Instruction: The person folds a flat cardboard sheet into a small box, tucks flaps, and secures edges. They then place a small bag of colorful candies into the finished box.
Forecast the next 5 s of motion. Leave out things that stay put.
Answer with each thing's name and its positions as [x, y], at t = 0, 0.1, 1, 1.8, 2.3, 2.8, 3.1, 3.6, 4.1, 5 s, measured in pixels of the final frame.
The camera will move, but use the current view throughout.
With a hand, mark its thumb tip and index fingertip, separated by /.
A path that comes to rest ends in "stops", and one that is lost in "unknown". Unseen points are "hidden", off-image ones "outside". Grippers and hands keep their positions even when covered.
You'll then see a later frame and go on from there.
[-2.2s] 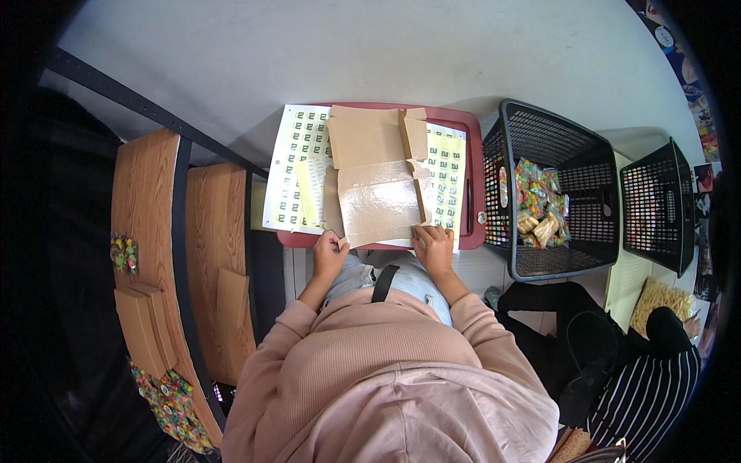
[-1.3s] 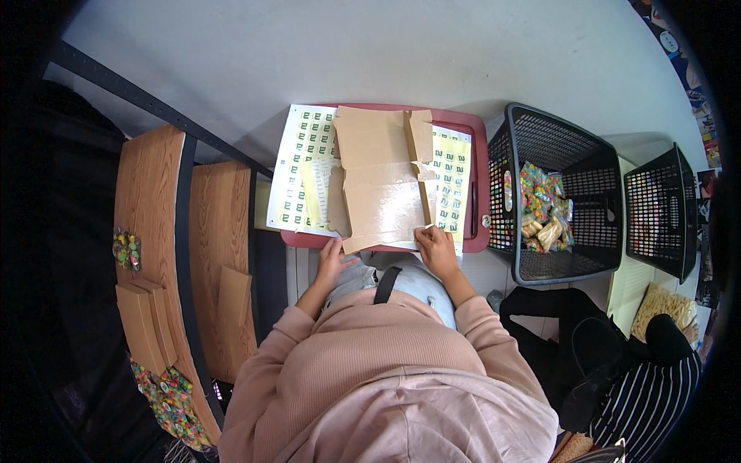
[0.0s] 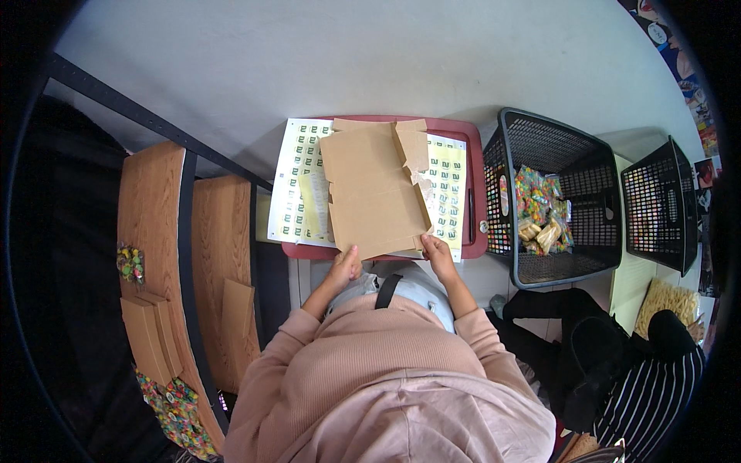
left hand: [353, 244]/[353, 261] [353, 245]/[352, 262] [357, 237]/[360, 234] [334, 232]/[306, 212] [337, 234]/[335, 229] [384, 263]/[382, 237] [366, 268]/[369, 240] [365, 250]/[358, 249] [369, 233]/[371, 226] [382, 239]/[377, 210]
right hand: [423, 234]/[419, 248] [423, 234]/[420, 249] [420, 226]/[415, 220] [443, 203]/[447, 179] [399, 133]/[399, 109] [404, 261]/[396, 229] [414, 259]/[410, 232] [420, 250]/[419, 241] [412, 221]/[417, 221] [385, 239]/[404, 207]

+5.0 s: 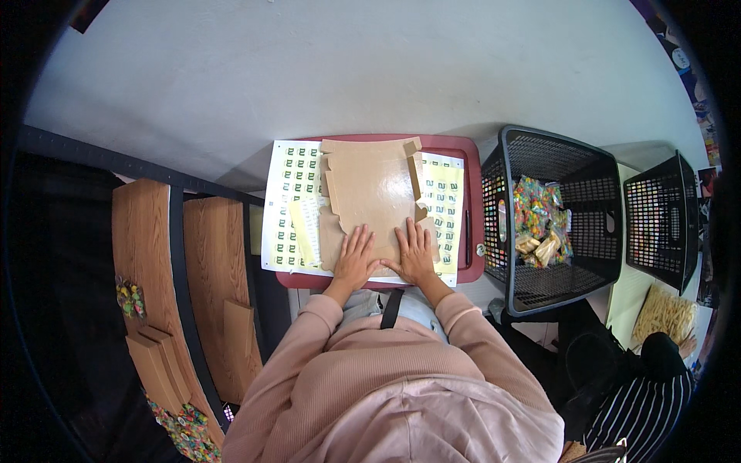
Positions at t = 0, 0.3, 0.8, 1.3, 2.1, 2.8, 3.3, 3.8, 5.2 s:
brown cardboard box blank: [375, 206] [377, 206] [375, 206] [375, 220] [377, 224] [376, 234] [368, 240] [367, 242] [364, 246]
left hand: [378, 261]/[373, 232] [379, 262]/[372, 233] [375, 268]/[371, 250] [345, 275]/[345, 275] [355, 282]/[349, 262] [323, 198]/[320, 192] [311, 194]/[313, 184] [311, 203]/[316, 190] [365, 198]/[358, 192]
right hand: [381, 261]/[400, 227] [382, 262]/[399, 228] [404, 265]/[408, 244] [411, 285]/[410, 271] [411, 207]/[412, 197] [426, 200]/[431, 177] [397, 186]/[394, 179] [390, 187]/[387, 184] [386, 202]/[389, 188]

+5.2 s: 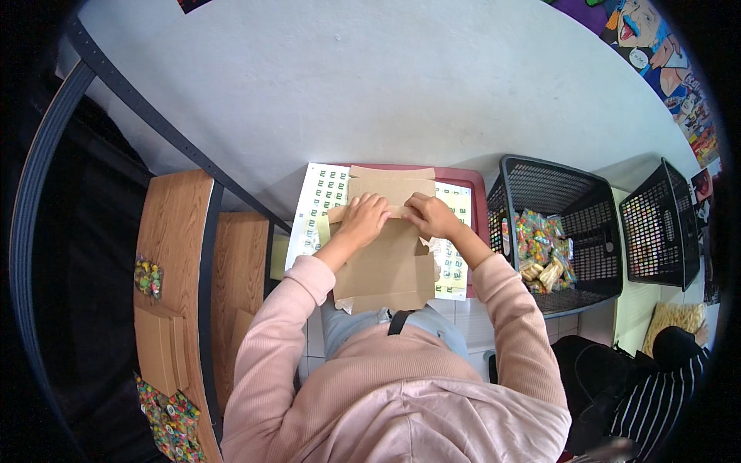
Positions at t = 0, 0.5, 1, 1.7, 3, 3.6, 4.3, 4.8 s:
brown cardboard box blank: [386, 256] [385, 254] [385, 256] [385, 257] [389, 255] [387, 254] [382, 233] [382, 244]
left hand: [389, 213]/[383, 208] [379, 207]/[374, 205] [385, 207]/[378, 206] [395, 210]/[388, 207] [378, 215]/[365, 211] [372, 214]/[360, 211] [369, 220]/[365, 193] [384, 281]/[381, 229]
right hand: [407, 217]/[409, 206] [431, 207]/[421, 204] [404, 208]/[407, 205] [416, 210]/[415, 206] [383, 213]/[384, 211] [414, 209]/[414, 207] [440, 224]/[439, 228] [435, 251]/[440, 246]

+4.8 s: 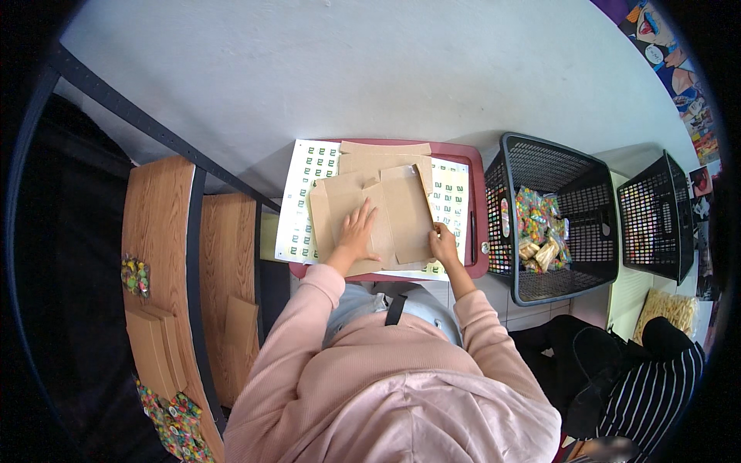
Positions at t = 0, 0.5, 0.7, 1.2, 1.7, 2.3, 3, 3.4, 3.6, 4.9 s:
brown cardboard box blank: [374, 222] [374, 221] [374, 221] [377, 220] [363, 222] [353, 224] [352, 226] [355, 227] [358, 228] [372, 219]
left hand: [378, 261]/[373, 208] [371, 251]/[370, 188] [372, 253]/[372, 190] [370, 254]/[374, 193] [369, 250]/[372, 201] [375, 248]/[376, 220] [345, 213]/[333, 200] [347, 217]/[331, 207] [348, 216]/[332, 208] [387, 219]/[382, 199]
right hand: [430, 229]/[434, 224] [437, 232]/[437, 234] [435, 232]/[436, 236] [430, 218]/[414, 218] [371, 254]/[387, 206] [348, 260]/[374, 209] [344, 251]/[362, 219] [349, 227]/[371, 196] [350, 214]/[375, 185] [408, 238]/[418, 214]

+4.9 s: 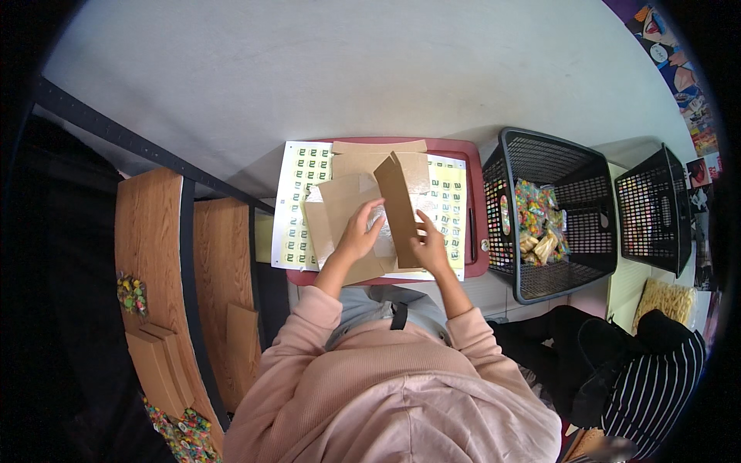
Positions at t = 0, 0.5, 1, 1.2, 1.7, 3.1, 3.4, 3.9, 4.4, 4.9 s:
brown cardboard box blank: [370, 220] [381, 223] [386, 221] [389, 220] [359, 226] [341, 229] [340, 230] [345, 230] stops
left hand: [386, 221]/[380, 200] [373, 255]/[360, 206] [383, 255]/[371, 201] [384, 258]/[372, 202] [374, 244]/[371, 215] [383, 235]/[374, 202] [380, 236]/[374, 202] [376, 248]/[374, 201] [375, 247]/[375, 195] [372, 249]/[375, 194]
right hand: [407, 239]/[417, 213] [439, 213]/[426, 214] [454, 199]/[424, 205] [448, 199]/[420, 200] [420, 204]/[386, 217] [348, 263]/[362, 228] [357, 280]/[366, 241] [394, 226]/[380, 208] [396, 264]/[385, 244] [396, 280]/[387, 253]

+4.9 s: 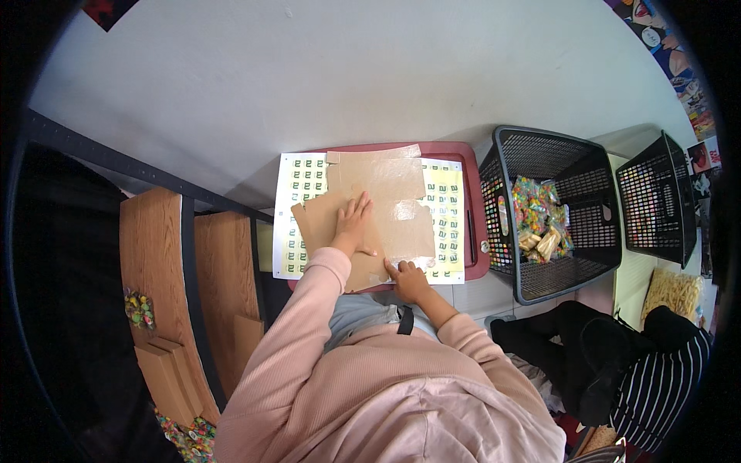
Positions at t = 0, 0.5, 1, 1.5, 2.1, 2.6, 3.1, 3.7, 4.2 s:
brown cardboard box blank: [343, 238] [343, 238] [354, 232] [379, 209] [374, 219] [370, 215] [371, 210] [382, 211] [393, 213]
left hand: [370, 255]/[369, 200] [324, 237]/[292, 233] [337, 245]/[337, 225] [324, 250]/[318, 241] [340, 266]/[328, 252] [354, 273]/[334, 247] [355, 263]/[338, 243] [373, 277]/[361, 251] [370, 237]/[379, 228]
right hand: [395, 284]/[385, 258] [391, 289]/[396, 248] [392, 259]/[391, 237] [417, 205]/[412, 205] [415, 270]/[435, 240] [419, 257]/[424, 233] [419, 249]/[437, 230] [424, 245]/[422, 239] [467, 245]/[457, 220]

